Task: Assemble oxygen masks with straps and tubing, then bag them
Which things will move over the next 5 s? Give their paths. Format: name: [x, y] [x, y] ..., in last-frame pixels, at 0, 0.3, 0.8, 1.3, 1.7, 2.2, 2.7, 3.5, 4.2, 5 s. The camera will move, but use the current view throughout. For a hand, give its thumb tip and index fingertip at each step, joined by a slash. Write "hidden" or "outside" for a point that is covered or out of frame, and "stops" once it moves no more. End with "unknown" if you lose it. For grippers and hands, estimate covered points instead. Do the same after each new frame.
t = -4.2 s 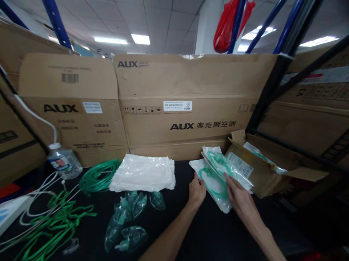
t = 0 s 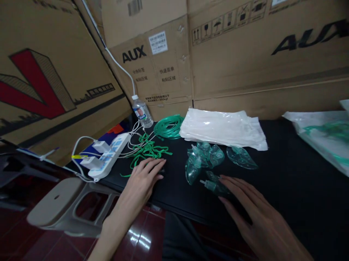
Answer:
clear green oxygen mask: [216, 186] [216, 186] [224, 185] [266, 190] [271, 188] [277, 186] [270, 186] [272, 189] stops
small metal nose clip: hidden hidden [166, 161] [217, 183] [222, 179] [231, 184] [228, 184] [231, 189] stops
left hand: [161, 175]/[167, 164] [160, 171]/[165, 169] [164, 167]/[171, 156] [221, 186]/[221, 180] [225, 179]/[218, 173] [238, 188]/[232, 177] [232, 184]/[221, 174] [234, 190]/[225, 180] stops
right hand: [228, 205]/[214, 186] [220, 200]/[215, 177] [228, 199]/[216, 179] [261, 194]/[251, 163] [254, 182]/[260, 175] [249, 195]/[256, 179] [245, 194]/[257, 181] [248, 194]/[258, 183] [246, 194]/[263, 188] [246, 192]/[259, 185]

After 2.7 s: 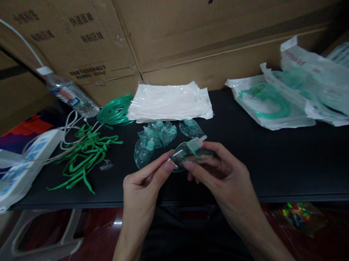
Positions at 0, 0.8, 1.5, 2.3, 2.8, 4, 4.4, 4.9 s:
clear green oxygen mask: [189, 154] [192, 158] [192, 160] [200, 157] [200, 157] [204, 155] [201, 159] [201, 160]
small metal nose clip: [171, 161] [176, 164] [177, 164] [177, 164] [175, 166] [176, 170] [174, 171] [173, 171]
left hand: [173, 160]/[167, 151] [178, 165]/[171, 157] [178, 164]/[171, 156] [178, 164]/[171, 158] [174, 166]/[169, 164] [178, 171]/[172, 172] [176, 167]/[168, 158] [168, 163]/[167, 166]
right hand: [182, 167]/[195, 149] [183, 167]/[196, 152] [184, 167]/[200, 155] [185, 164]/[198, 153] [185, 166]/[200, 153] [187, 173]/[199, 158] [184, 173]/[198, 161] [184, 171]/[198, 161]

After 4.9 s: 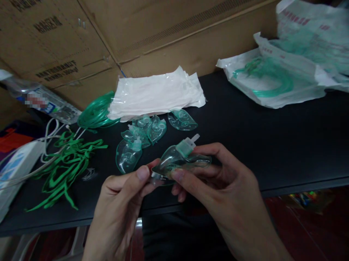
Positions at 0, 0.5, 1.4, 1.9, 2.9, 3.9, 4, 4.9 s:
clear green oxygen mask: [181, 161] [181, 162] [190, 163] [183, 177] [183, 185] [170, 181] [171, 182] [180, 179]
small metal nose clip: [158, 175] [163, 179] [167, 179] [155, 176] [167, 174] [167, 173] [168, 175] [173, 171]
left hand: [150, 166]/[152, 169] [160, 174]/[153, 167] [164, 176]/[161, 161] [152, 181]/[160, 185] [161, 177]/[167, 180] [165, 168]/[167, 160] [166, 169]/[167, 160] [169, 168]/[168, 166]
right hand: [168, 176]/[188, 158] [168, 178]/[189, 160] [181, 171]/[196, 157] [175, 238]/[195, 167] [179, 197]/[180, 172] [175, 179]/[177, 179] [172, 187]/[173, 183] [174, 182]/[168, 163]

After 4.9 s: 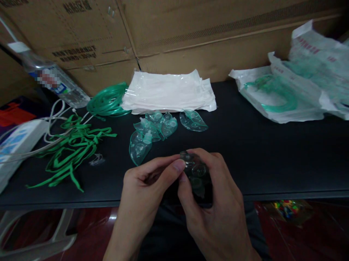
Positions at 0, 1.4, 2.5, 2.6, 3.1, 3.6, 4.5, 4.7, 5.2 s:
clear green oxygen mask: [195, 173] [196, 169] [193, 166] [195, 168] [194, 165] [195, 164] [192, 169] stops
small metal nose clip: [188, 165] [188, 161] [185, 156] [185, 155] [185, 155] [185, 155] stops
left hand: [185, 161]/[183, 159] [184, 156]/[186, 154] [182, 152]/[183, 150] [181, 151]/[183, 149] [183, 151]/[186, 151] [183, 151]/[186, 152] [181, 149]/[184, 153] [181, 149]/[183, 155] [179, 150]/[182, 158]
right hand: [188, 175]/[186, 157] [188, 171]/[193, 157] [188, 164]/[180, 146] [188, 165]/[181, 147] [188, 162]/[187, 160] [186, 164]/[180, 162] [182, 164]/[190, 142] [184, 165]/[189, 140] [180, 163]/[182, 153]

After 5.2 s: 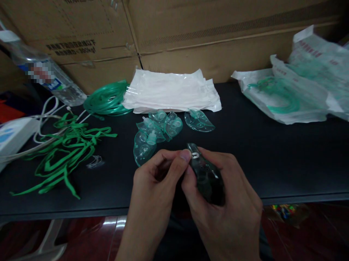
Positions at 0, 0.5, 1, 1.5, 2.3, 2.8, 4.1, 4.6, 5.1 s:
clear green oxygen mask: [206, 173] [204, 172] [204, 167] [209, 169] [207, 167] [207, 164] [195, 154] stops
small metal nose clip: [195, 154] [193, 153] [194, 155] [194, 153] [192, 154] [191, 153] [185, 151] [188, 149] [192, 153]
left hand: [190, 151]/[193, 160] [189, 151]/[193, 159] [193, 152]/[193, 155] [192, 151]/[193, 157] [191, 150]/[192, 157] [192, 152]/[194, 152] [179, 148]/[178, 151] [183, 150]/[184, 149] [189, 154]/[188, 152]
right hand: [192, 165]/[194, 154] [194, 162]/[189, 157] [200, 166]/[189, 155] [198, 161]/[196, 157] [196, 161]/[194, 155] [198, 161]/[193, 160] [190, 160]/[188, 139] [195, 157]/[191, 147] [199, 159]/[190, 143]

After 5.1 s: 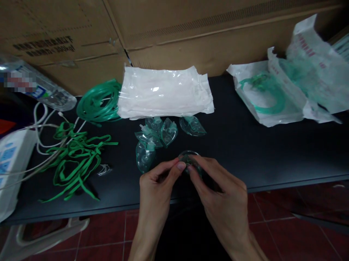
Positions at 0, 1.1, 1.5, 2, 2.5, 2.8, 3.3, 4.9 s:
clear green oxygen mask: [190, 164] [190, 165] [190, 167] [195, 170] [195, 173] [195, 175] [200, 166] [223, 150]
small metal nose clip: [187, 164] [188, 163] [189, 168] hidden hidden hidden [215, 169] hidden
left hand: [184, 163]/[184, 161] [185, 161]/[182, 161] [184, 165]/[181, 162] [190, 176]/[188, 165] [192, 182]/[191, 171] [193, 184]/[194, 176] [190, 179]/[193, 164] [73, 180]/[69, 173]
right hand: [192, 168]/[185, 159] [193, 169]/[189, 163] [194, 168]/[189, 162] [204, 177]/[205, 163] [208, 189]/[203, 182] [210, 190]/[202, 197] [211, 177]/[203, 167] unknown

